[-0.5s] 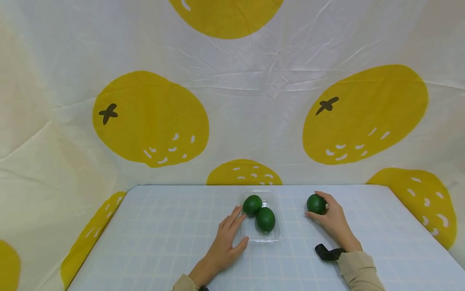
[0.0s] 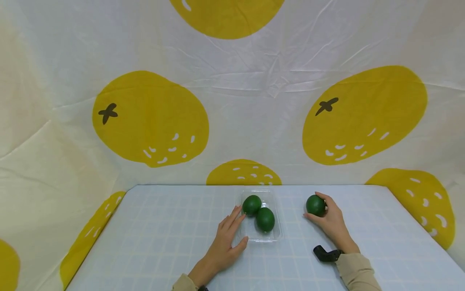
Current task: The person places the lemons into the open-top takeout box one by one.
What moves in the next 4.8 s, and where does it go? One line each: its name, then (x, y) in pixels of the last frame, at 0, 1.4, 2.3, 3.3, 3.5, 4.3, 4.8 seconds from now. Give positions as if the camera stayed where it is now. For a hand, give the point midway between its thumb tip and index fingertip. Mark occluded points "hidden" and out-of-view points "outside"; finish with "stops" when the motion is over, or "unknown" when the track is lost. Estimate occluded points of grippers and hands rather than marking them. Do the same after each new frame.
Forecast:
green lemon: (315, 205) (307, 196) (258, 207) (252, 220) (252, 225) stops
right hand: (312, 205) (306, 195) (255, 209) (246, 222) (245, 220) (248, 223) (249, 227)

